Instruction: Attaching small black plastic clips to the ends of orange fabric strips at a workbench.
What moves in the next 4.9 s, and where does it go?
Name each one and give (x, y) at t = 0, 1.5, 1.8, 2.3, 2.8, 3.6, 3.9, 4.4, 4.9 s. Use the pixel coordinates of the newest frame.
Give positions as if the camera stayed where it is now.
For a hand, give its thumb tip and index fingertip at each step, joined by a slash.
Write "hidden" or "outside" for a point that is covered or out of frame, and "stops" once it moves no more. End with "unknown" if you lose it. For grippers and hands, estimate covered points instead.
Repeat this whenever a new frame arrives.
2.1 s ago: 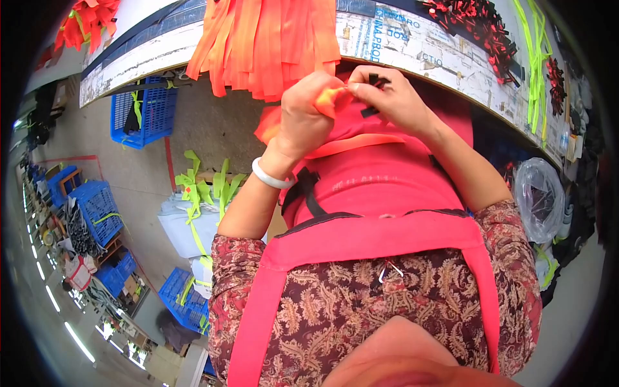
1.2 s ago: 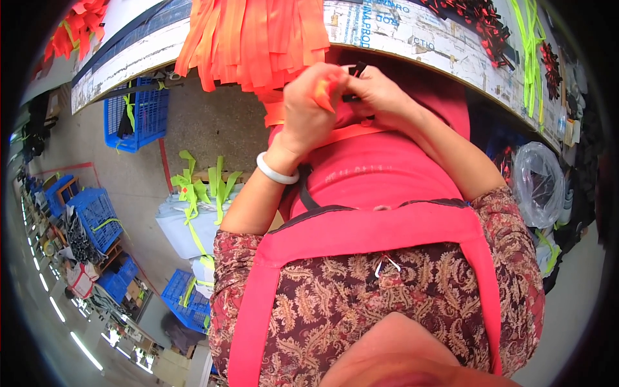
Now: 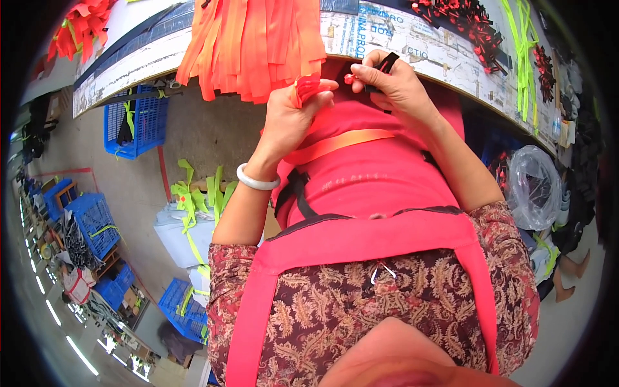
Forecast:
bundle of orange fabric strips: (306, 90) (319, 93) (317, 89) (300, 92) (286, 81) (291, 82) (303, 91) (320, 108) (315, 112)
handful of black plastic clips: (384, 67) (376, 88) (374, 92) (381, 83) (374, 86) (376, 88) (374, 89) (372, 111) (372, 123)
single black clip with orange head: (351, 78) (343, 90) (340, 94) (344, 114) (334, 116) (339, 119) (350, 109) (335, 126) (337, 133)
left hand: (330, 95)/(335, 88) (338, 98)/(338, 100) (336, 98)/(337, 98) (343, 92)/(346, 78) (326, 87)/(329, 84) (330, 94)/(333, 92) (334, 99)/(337, 92) (342, 110)/(342, 103) (343, 112)/(344, 104)
right hand: (360, 68)/(363, 75) (352, 92)/(348, 84) (346, 96)/(342, 87) (359, 80)/(345, 86) (355, 91)/(346, 87) (349, 100)/(345, 100) (353, 90)/(348, 84) (346, 110)/(347, 91) (342, 118)/(344, 101)

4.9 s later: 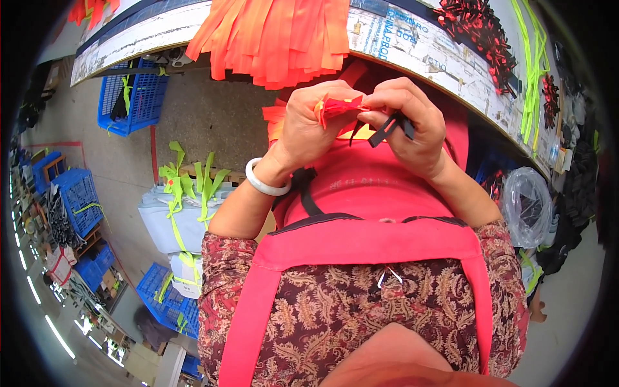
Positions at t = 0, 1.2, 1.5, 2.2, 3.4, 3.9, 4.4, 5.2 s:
bundle of orange fabric strips: (336, 106) (336, 99) (331, 101) (336, 107) (337, 105) (340, 102) (339, 103) (348, 107)
left hand: (363, 111)/(365, 103) (356, 104)/(356, 102) (354, 108)/(358, 102) (357, 113)/(360, 111) (357, 114)/(356, 115) (359, 111)/(356, 113) (361, 111)/(366, 104) (366, 115)/(371, 115)

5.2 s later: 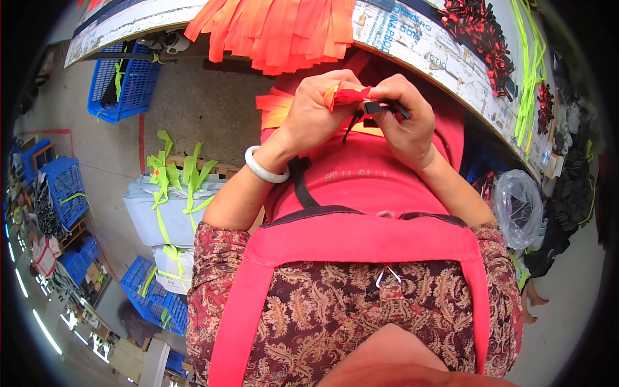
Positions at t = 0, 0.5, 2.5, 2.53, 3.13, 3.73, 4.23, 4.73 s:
bundle of orange fabric strips: (345, 96) (351, 84) (360, 104) (361, 104) (360, 108) (365, 108) (367, 76) (376, 75)
handful of black plastic clips: (386, 108) (425, 97) (404, 123) (405, 123) (402, 122) (406, 117) (421, 89) (413, 66)
single black clip with orange head: (351, 125) (357, 112) (382, 136) (383, 137) (378, 138) (381, 135) (395, 109) (390, 79)
left hand: (363, 105)/(368, 105) (367, 97)/(369, 96) (381, 115)/(388, 108) (381, 115)/(388, 109) (376, 120)/(388, 114) (384, 117)/(394, 110) (389, 85)/(391, 88) (391, 71)/(398, 70)
right hand: (368, 106)/(371, 94) (396, 96)/(399, 81) (387, 120)/(392, 107) (387, 120)/(392, 107) (384, 118)/(391, 108) (389, 114)/(392, 105) (406, 81)/(402, 88) (406, 64)/(409, 66)

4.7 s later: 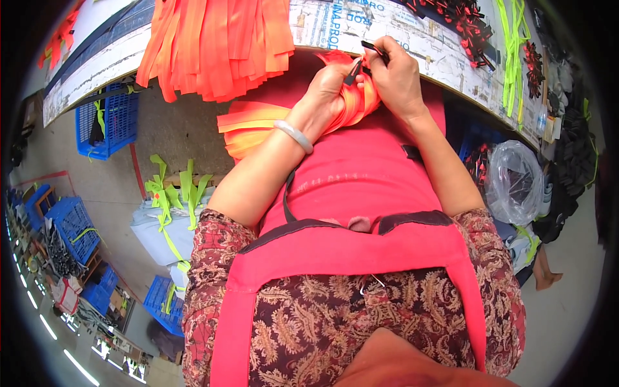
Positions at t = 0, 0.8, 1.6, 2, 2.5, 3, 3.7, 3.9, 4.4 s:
bundle of orange fabric strips: (339, 70) (339, 71) (316, 87) (291, 64) (289, 61) (308, 102) (312, 79) (311, 78) (317, 82)
handful of black plastic clips: (375, 52) (370, 51) (384, 103) (351, 117) (353, 112) (398, 63) (385, 82) (384, 86) (378, 90)
single black clip with orange head: (354, 71) (347, 75) (347, 117) (331, 129) (330, 124) (363, 85) (348, 113) (350, 119) (343, 118)
left hand: (356, 62)/(362, 59) (348, 62)/(353, 61) (357, 91)/(356, 86) (332, 65)/(334, 59) (325, 65)/(328, 55) (330, 111)/(327, 106) (345, 89)/(344, 89) (348, 92)/(348, 91) (345, 97)/(350, 91)
right hand: (368, 52)/(371, 53) (365, 50)/(367, 47) (364, 106)/(359, 97) (338, 122)/(326, 111) (336, 116)/(326, 104) (375, 58)/(369, 59) (359, 86)/(357, 83) (359, 90)/(356, 86) (356, 93)/(355, 85)

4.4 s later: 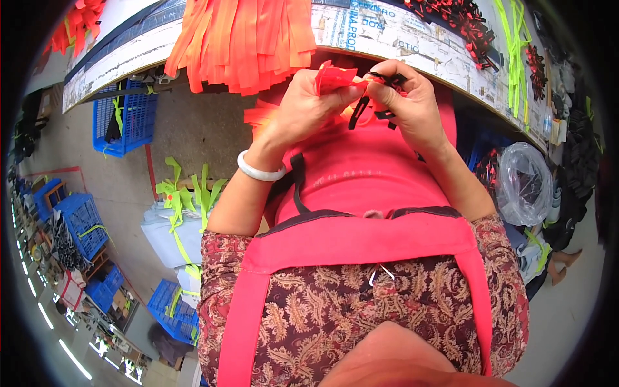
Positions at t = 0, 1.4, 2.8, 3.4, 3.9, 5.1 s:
bundle of orange fabric strips: (335, 78) (327, 69) (312, 72) (311, 74) (325, 82) (327, 104)
handful of black plastic clips: (390, 84) (391, 76) (382, 84) (379, 82) (383, 92) (387, 120)
single black clip with orange head: (358, 111) (361, 99) (357, 107) (354, 110) (364, 87) (355, 127)
left hand: (360, 92)/(364, 88) (357, 78)/(361, 71) (345, 79)/(349, 76) (340, 82)/(348, 76) (352, 96)/(351, 93) (352, 107)/(357, 100)
right hand: (370, 86)/(369, 81) (379, 75)/(373, 72) (365, 84)/(361, 88) (364, 86)/(364, 95) (361, 93)/(358, 84) (357, 114)/(361, 98)

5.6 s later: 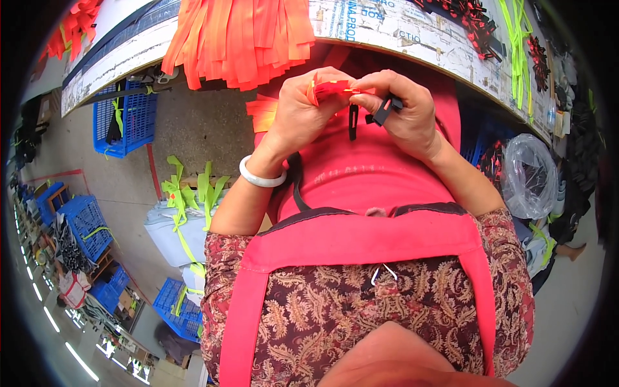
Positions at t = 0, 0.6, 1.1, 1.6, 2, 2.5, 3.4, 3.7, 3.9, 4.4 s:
bundle of orange fabric strips: (328, 90) (331, 92) (332, 90) (334, 87) (334, 85) (338, 68) (346, 56) (346, 54) (343, 50) (347, 57)
handful of black plastic clips: (386, 108) (384, 110) (379, 108) (380, 101) (378, 102) (385, 83) (391, 53) (384, 45) (411, 56) (395, 85)
single black clip with orange head: (353, 121) (353, 121) (354, 120) (353, 115) (351, 115) (361, 106) (364, 69) (361, 64) (366, 76) (368, 97)
left hand: (352, 92)/(355, 89) (351, 98)/(360, 93) (349, 94)/(356, 92) (354, 90)/(356, 90) (350, 90)/(356, 89) (358, 85)/(360, 80) (368, 56)/(378, 55) (368, 55)/(374, 53) (371, 55)/(373, 53) (377, 67)/(378, 65)
right hand: (355, 102)/(358, 87) (354, 102)/(359, 88) (353, 101)/(357, 86) (356, 94)/(358, 83) (353, 94)/(357, 83) (366, 81)/(363, 74) (378, 50)/(382, 55) (372, 43)/(375, 50) (394, 48)/(388, 57) (378, 81)/(377, 76)

